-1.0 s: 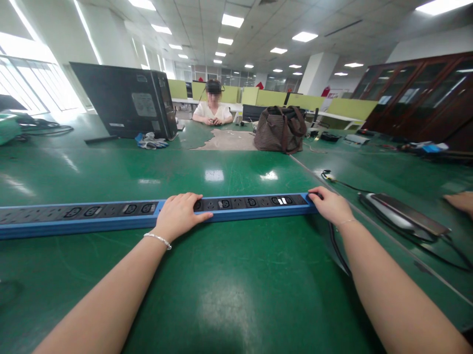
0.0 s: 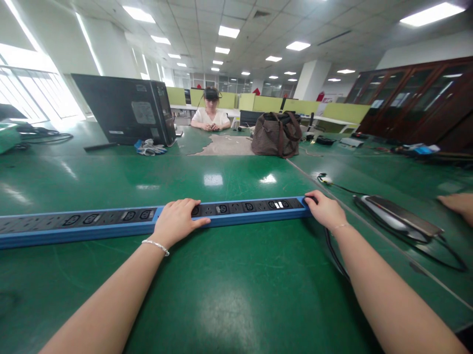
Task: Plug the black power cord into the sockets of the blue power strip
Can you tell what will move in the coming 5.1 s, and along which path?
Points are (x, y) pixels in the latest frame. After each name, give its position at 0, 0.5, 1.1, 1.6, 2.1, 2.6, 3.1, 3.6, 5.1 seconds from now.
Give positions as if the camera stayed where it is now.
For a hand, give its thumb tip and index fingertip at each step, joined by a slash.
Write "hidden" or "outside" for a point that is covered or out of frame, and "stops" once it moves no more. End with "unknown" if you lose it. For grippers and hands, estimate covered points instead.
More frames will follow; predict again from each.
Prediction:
black power cord with plug: (310, 199) (311, 198) (311, 195) (301, 199) (300, 200) (300, 199) (300, 200) (300, 200) (303, 194)
right hand: (307, 199)/(306, 197) (308, 198)/(307, 197) (312, 194)/(309, 192) (298, 198)/(296, 197) (297, 199)/(295, 198) (297, 199)/(295, 198) (297, 199)/(295, 198) (298, 199)/(295, 197) (304, 192)/(305, 191)

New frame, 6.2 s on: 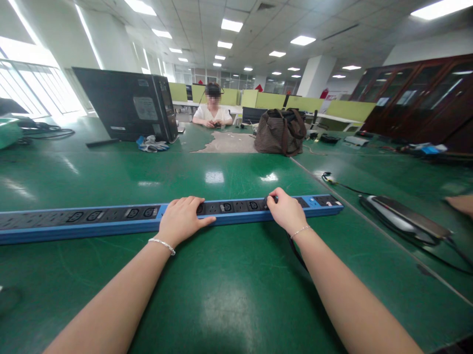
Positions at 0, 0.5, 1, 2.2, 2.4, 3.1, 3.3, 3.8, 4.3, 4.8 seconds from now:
black power cord with plug: (270, 202) (267, 201) (267, 202) (269, 202) (269, 201) (270, 202) (304, 175) (274, 191) (218, 199) (215, 202)
right hand: (270, 198)/(269, 199) (267, 200)/(268, 200) (267, 200)/(267, 201) (267, 205)/(265, 200) (266, 205)/(265, 199) (270, 200)/(270, 197) (302, 185)/(306, 179) (274, 192)/(278, 188) (218, 197)/(216, 195) (213, 203)/(212, 201)

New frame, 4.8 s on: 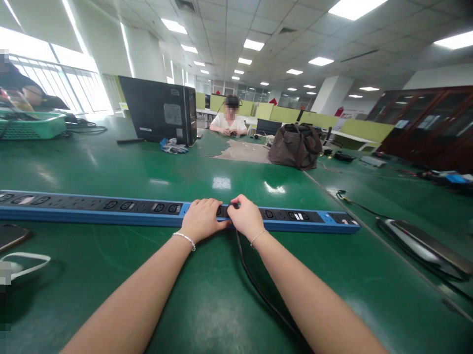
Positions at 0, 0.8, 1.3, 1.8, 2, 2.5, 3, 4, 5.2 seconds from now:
black power cord with plug: (233, 206) (229, 209) (231, 211) (232, 211) (231, 211) (214, 180) (185, 188) (185, 204) (185, 209)
left hand: (227, 220)/(222, 206) (228, 221)/(221, 206) (228, 215)/(232, 200) (230, 214)/(235, 206) (230, 215)/(235, 208) (220, 183)/(218, 172) (190, 193)/(191, 184) (190, 209)/(191, 200) (192, 214)/(191, 203)
right hand: (231, 207)/(230, 205) (230, 205)/(229, 208) (251, 215)/(246, 209) stops

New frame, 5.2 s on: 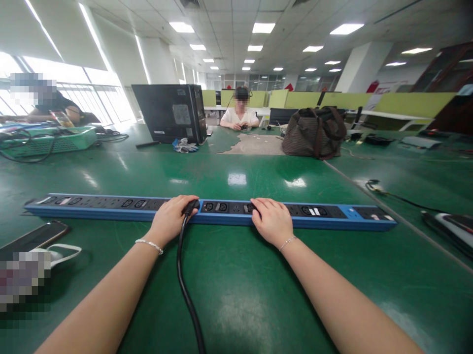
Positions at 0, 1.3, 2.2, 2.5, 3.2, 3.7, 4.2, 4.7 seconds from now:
black power cord with plug: (192, 206) (162, 191) (146, 198) (148, 202) (149, 202) (152, 201) (150, 202) (114, 182)
left hand: (198, 210)/(198, 200) (168, 194)/(165, 184) (152, 202)/(151, 192) (151, 206)/(154, 194) (149, 199)/(145, 200) (151, 200)/(147, 201) (153, 200)/(146, 201) (114, 184)/(104, 182)

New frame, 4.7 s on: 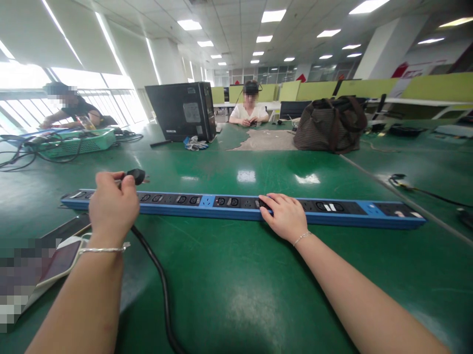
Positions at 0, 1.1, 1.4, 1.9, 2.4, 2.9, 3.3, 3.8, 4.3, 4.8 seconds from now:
black power cord with plug: (135, 177) (206, 197) (204, 196) (206, 197) (209, 196) (208, 197) (208, 196) (203, 188) (197, 180) (176, 181)
left hand: (135, 179)/(126, 177) (206, 197)/(203, 193) (205, 195)/(201, 193) (208, 196)/(203, 195) (209, 196)/(204, 197) (209, 197)/(205, 198) (209, 197)/(204, 197) (201, 186)/(196, 186) (197, 178)/(194, 179) (176, 179)/(172, 181)

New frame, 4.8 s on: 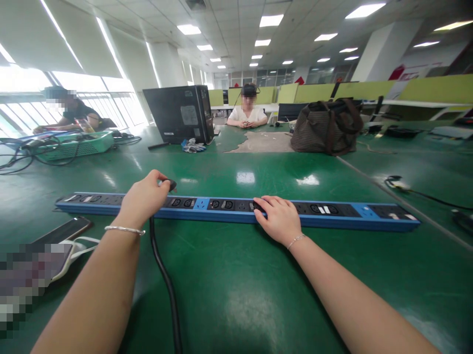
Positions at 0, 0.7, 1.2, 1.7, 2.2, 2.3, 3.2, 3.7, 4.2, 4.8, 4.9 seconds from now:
black power cord with plug: (169, 185) (164, 200) (162, 200) (162, 201) (161, 200) (162, 200) (138, 185) (158, 194) (196, 200) (199, 200) (200, 200)
left hand: (169, 182)/(166, 184) (162, 195)/(160, 195) (163, 197)/(160, 197) (163, 198)/(159, 198) (164, 198)/(159, 198) (164, 198)/(160, 198) (137, 186)/(134, 185) (156, 193)/(155, 192) (196, 198)/(192, 199) (200, 198)/(196, 199) (201, 198)/(197, 199)

